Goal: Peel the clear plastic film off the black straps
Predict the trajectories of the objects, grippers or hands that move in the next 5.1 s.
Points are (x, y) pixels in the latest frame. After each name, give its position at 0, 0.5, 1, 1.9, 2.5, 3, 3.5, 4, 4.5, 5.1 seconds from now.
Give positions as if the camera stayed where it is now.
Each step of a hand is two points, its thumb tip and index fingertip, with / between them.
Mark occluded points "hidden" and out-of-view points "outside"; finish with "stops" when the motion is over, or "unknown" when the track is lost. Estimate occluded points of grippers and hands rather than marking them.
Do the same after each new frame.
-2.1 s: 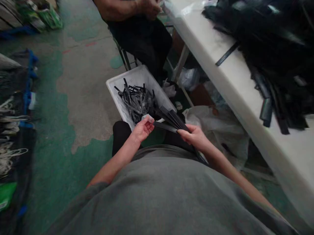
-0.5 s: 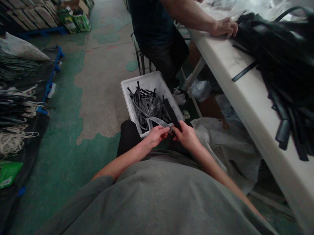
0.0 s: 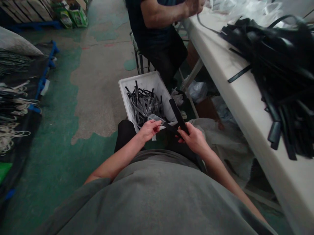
bunch of black straps: (180, 118) (181, 119) (178, 112) (172, 122) (182, 135) (185, 127) (190, 113) (186, 106) (237, 114) (250, 160)
clear plastic sleeve: (154, 118) (152, 119) (152, 98) (155, 130) (166, 128) (163, 132) (157, 148) (169, 148) (173, 147) hidden
black strap: (170, 128) (171, 127) (169, 117) (168, 131) (169, 133) (166, 136) (157, 148) (175, 140) (188, 133) hidden
left hand: (165, 123)/(159, 125) (161, 121)/(157, 122) (161, 108)/(161, 104) (164, 134)/(161, 134) (159, 131)/(158, 131) (151, 115)/(158, 116) (157, 111)/(158, 110) (175, 129)/(176, 121) (170, 147)/(169, 146) (137, 79)/(140, 79)
right hand: (177, 130)/(178, 130) (182, 131)/(183, 131) (180, 127)/(180, 126) (173, 130)/(173, 131) (175, 141)/(174, 139) (179, 140)/(178, 142) (182, 127)/(175, 123) (179, 118)/(173, 116) (211, 121)/(204, 120) (237, 160)/(231, 158)

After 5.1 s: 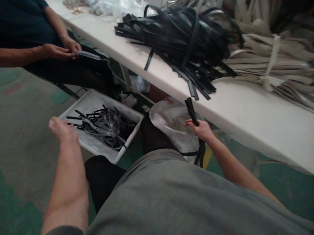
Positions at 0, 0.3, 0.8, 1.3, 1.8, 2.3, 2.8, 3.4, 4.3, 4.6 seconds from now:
bunch of black straps: (194, 116) (179, 117) (187, 114) (127, 151) (131, 124) (117, 118) (129, 133) (123, 138) (120, 134) (125, 132)
clear plastic sleeve: hidden hidden (178, 119) (150, 132) (127, 143) (121, 141) (93, 154) (105, 145) (99, 145) (99, 147)
black strap: hidden hidden hidden hidden hidden hidden (122, 137) (119, 144) (120, 143) (123, 144)
left hand: (58, 117)/(64, 113) (112, 136)/(114, 135) (132, 148)/(133, 149) (141, 141)/(142, 138) (130, 145)/(129, 144) (134, 156)/(136, 155) (98, 145)/(101, 148) (107, 141)/(110, 143) (115, 141)/(118, 143) (117, 141)/(119, 142)
right hand: (188, 122)/(185, 123) (175, 122)/(178, 125) (180, 117)/(179, 119) (135, 156)/(128, 152) (128, 136)/(132, 138) (117, 131)/(121, 132) (131, 142)/(136, 144) (125, 149)/(129, 148) (126, 143)/(120, 137) (128, 143)/(121, 135)

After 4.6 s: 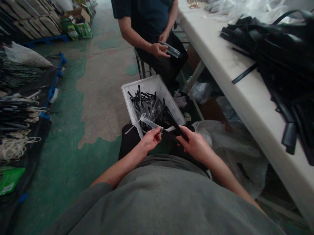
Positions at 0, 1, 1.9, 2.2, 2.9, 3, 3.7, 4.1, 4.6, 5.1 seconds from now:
bunch of black straps: (177, 125) (175, 125) (182, 120) (164, 136) (203, 143) (202, 145) (205, 100) (198, 112) (197, 132) (196, 146)
clear plastic sleeve: (148, 122) (154, 122) (159, 122) (161, 124) (163, 135) (161, 139) (170, 156) (172, 148) (156, 142) (156, 103)
black strap: (168, 134) (168, 132) (170, 129) (168, 131) (163, 135) (161, 139) (167, 155) (176, 133) (172, 146) (156, 105)
left hand: (163, 127)/(163, 130) (163, 125)/(164, 125) (164, 124)/(167, 124) (165, 125)/(168, 126) (139, 105)/(143, 105) (137, 101)/(139, 100) (172, 135)/(175, 134) (179, 136)/(181, 137) (158, 138)/(159, 140) (142, 86)/(141, 84)
right hand: (173, 135)/(171, 126) (175, 136)/(172, 126) (178, 129)/(173, 124) (171, 136)/(165, 134) (192, 156)/(189, 159) (193, 159)/(190, 163) (189, 115)/(182, 113) (184, 123)/(180, 123) unknown

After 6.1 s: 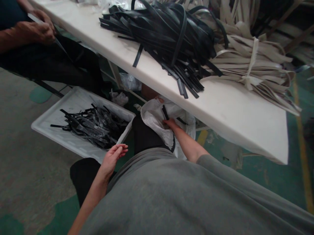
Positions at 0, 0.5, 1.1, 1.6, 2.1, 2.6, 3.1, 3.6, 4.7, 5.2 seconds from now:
bunch of black straps: (167, 116) (171, 119) (170, 119) (161, 79) (94, 116) (109, 127) (111, 130) (109, 132) (114, 134) (116, 132)
clear plastic sleeve: hidden hidden hidden (148, 109) (67, 154) (86, 153) (104, 147) (102, 150) (92, 149) (94, 148)
right hand: (163, 120)/(165, 123) (169, 125)/(171, 126) (174, 124)/(174, 126) (147, 93)/(150, 102) (90, 140)/(105, 143) (109, 143)/(116, 146) (111, 149)/(115, 146) (111, 146)/(116, 148) (113, 148)/(121, 151) (116, 145)/(123, 145)

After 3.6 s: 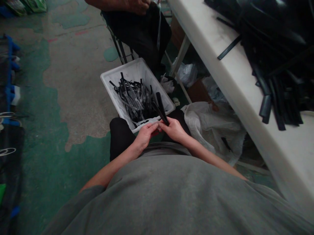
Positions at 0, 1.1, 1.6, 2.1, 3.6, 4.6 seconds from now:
bunch of black straps: (162, 111) (165, 115) (168, 114) (163, 114) (170, 117) (166, 117)
clear plastic sleeve: (150, 122) (142, 116) (143, 116) (143, 118) (146, 116) (152, 116)
black strap: hidden (153, 126) (155, 121) (158, 123) (162, 122) (161, 121)
left hand: (158, 123)/(160, 125) (141, 112)/(142, 115) (143, 114)/(143, 118) (151, 120)/(151, 123) (154, 119)/(152, 121) (156, 118)/(155, 121)
right hand: (158, 123)/(159, 127) (159, 125)/(162, 132) (162, 125)/(167, 128) (162, 125)/(159, 118) (168, 125)/(163, 115) (164, 126)/(159, 116)

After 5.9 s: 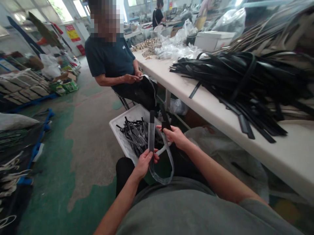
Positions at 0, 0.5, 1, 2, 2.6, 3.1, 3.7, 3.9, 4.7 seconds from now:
bunch of black straps: (165, 120) (149, 127) (173, 118) (215, 149) (224, 165) (220, 160) (216, 134) (183, 129) (151, 122)
clear plastic sleeve: (160, 179) (161, 170) hidden hidden hidden hidden hidden hidden hidden
black strap: (160, 179) (165, 156) (163, 147) hidden hidden hidden hidden hidden hidden
clear plastic sleeve: hidden hidden hidden hidden hidden hidden (204, 142) (179, 150) (149, 148)
left hand: (153, 151)/(157, 150) (156, 150)/(159, 144) unknown
right hand: (163, 129)/(158, 128) (153, 137)/(151, 139) (166, 131)/(163, 131) (214, 159)/(211, 161) (221, 169)/(225, 175) (219, 166)/(220, 166) (204, 140)/(201, 143) (175, 139)/(174, 142) (150, 129)/(150, 132)

